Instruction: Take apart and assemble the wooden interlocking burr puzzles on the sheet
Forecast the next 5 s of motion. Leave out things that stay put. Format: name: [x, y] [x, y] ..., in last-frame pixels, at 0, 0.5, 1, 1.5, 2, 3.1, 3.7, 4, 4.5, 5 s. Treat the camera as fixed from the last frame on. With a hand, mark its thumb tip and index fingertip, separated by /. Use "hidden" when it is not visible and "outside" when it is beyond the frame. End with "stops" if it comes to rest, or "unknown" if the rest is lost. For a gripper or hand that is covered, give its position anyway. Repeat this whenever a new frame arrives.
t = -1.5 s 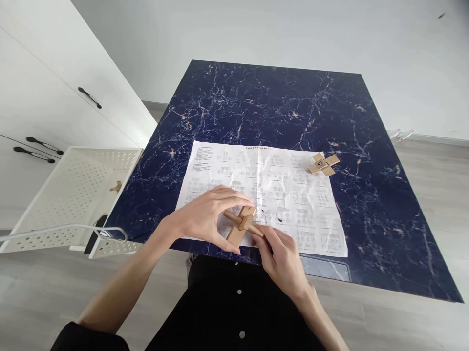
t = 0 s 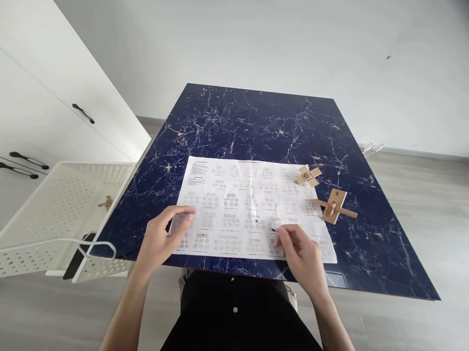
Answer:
right hand: [280, 229]/[277, 240] [278, 229]/[274, 238] [277, 228]/[274, 237] [277, 228]/[274, 238] [277, 227]/[272, 239] [276, 227]/[271, 238] [275, 227]/[272, 238] [302, 221]/[306, 211] [299, 215]/[312, 201] [286, 183]/[305, 169]

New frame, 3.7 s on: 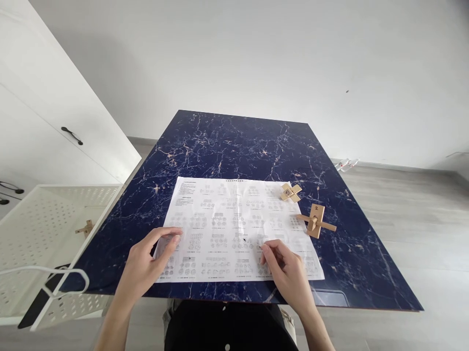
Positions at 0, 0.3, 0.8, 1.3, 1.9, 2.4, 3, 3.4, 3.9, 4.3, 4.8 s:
small light wooden burr puzzle: [291, 192] [291, 192] [291, 192] [289, 192] [251, 198] [223, 221] [232, 210] [232, 212] [231, 216] [232, 218] [233, 220]
left hand: [180, 239]/[180, 234] [180, 240]/[181, 234] [179, 241]/[181, 234] [180, 240]/[181, 235] [177, 241]/[180, 236] [228, 240]/[236, 219] [238, 225]/[240, 207] [237, 222]/[240, 216] [236, 220]/[234, 228] [235, 221]/[242, 218] [233, 223]/[235, 234]
right hand: [264, 247]/[262, 259] [288, 239]/[292, 229] [285, 233]/[297, 218] [272, 202]/[288, 187] [251, 212]/[249, 210] [234, 237]/[227, 244] [240, 220]/[239, 215] [242, 220]/[237, 213] [240, 222]/[235, 213] [238, 222]/[236, 215] [238, 221]/[236, 217]

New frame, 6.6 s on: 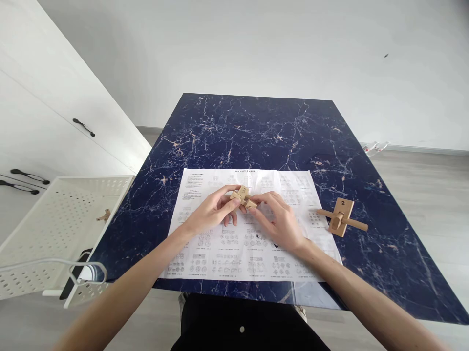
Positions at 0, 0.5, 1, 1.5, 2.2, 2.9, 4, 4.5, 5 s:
small light wooden burr puzzle: [243, 198] [243, 199] [242, 203] [241, 212] [241, 196] [236, 206] [192, 185] stops
left hand: [244, 200]/[245, 189] [242, 202]/[247, 189] [240, 208]/[252, 189] [230, 231]/[251, 186] [234, 202]/[228, 186] [249, 221]/[247, 196] [235, 204]/[236, 199] [234, 207]/[235, 209] [235, 206]/[235, 209]
right hand: [252, 208]/[249, 203] [251, 211]/[249, 202] [252, 212]/[250, 201] [253, 211]/[249, 204] [260, 197]/[261, 194] [252, 209]/[244, 208] [254, 212]/[247, 210] [358, 218]/[357, 207] [350, 219]/[351, 222]

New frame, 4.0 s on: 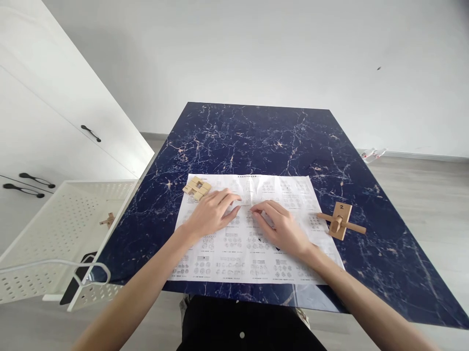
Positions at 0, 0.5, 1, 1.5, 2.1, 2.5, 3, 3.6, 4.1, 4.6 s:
three-piece wooden cross puzzle marked 2: [339, 221] [339, 221] [340, 221] [281, 210] [243, 213] [244, 210] [243, 209] [241, 205] [243, 210] [246, 210]
left hand: [239, 207]/[239, 202] [238, 210]/[238, 212] [238, 209]/[238, 211] [253, 230]/[250, 198] [252, 237]/[252, 195] [252, 233]/[248, 194] [252, 231]/[248, 196] [250, 222]/[249, 205] [244, 206]/[253, 217] [256, 239]/[251, 187]
right hand: [257, 214]/[250, 213] [356, 220]/[355, 210] [350, 222]/[350, 226] [292, 213]/[290, 208] [253, 215]/[251, 208] [251, 211]/[251, 208] [250, 210]/[251, 210] [252, 214]/[250, 209] [255, 216]/[251, 217] [261, 210]/[257, 213]

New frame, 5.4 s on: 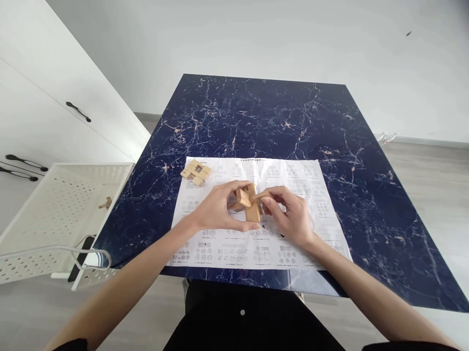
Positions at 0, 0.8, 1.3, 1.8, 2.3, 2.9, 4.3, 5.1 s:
three-piece wooden cross puzzle marked 2: [249, 201] [245, 189] [247, 192] [248, 195] [251, 191] [255, 187] stops
left hand: [259, 230]/[256, 187] [255, 208]/[251, 191] [254, 213]/[246, 198] [258, 219]/[250, 201] [258, 208]/[255, 188] [244, 182]/[252, 187] [247, 185]/[242, 178] [250, 195]/[246, 159]
right hand: [263, 198]/[260, 199] [254, 201]/[256, 194] [251, 206]/[250, 204] [253, 209]/[258, 214] [249, 206]/[253, 212] [253, 202]/[256, 211] [251, 202]/[258, 216] [257, 198]/[258, 215]

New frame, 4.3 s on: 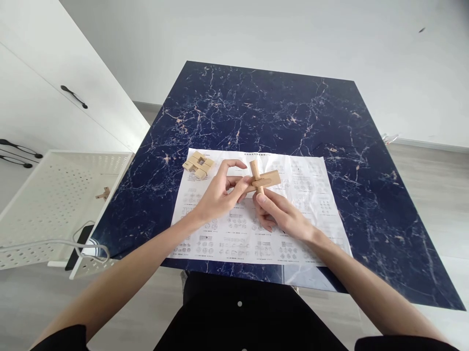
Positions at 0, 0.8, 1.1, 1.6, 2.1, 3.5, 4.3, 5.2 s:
three-piece wooden cross puzzle marked 2: [260, 182] [262, 183] [263, 183] [263, 188] [257, 192] [257, 200] [252, 199] [264, 181]
left hand: [252, 179]/[246, 171] [255, 189]/[251, 152] [255, 188]/[247, 150] [253, 193]/[252, 152] [266, 220]/[260, 176] [264, 233]/[261, 181] [257, 219]/[261, 173] [265, 216]/[251, 171]
right hand: [256, 196]/[261, 210] [262, 192]/[261, 209] [263, 194]/[257, 207] [279, 190]/[267, 189] [271, 193]/[267, 198] [269, 203]/[264, 200] [268, 202]/[254, 201] [273, 189]/[264, 192]

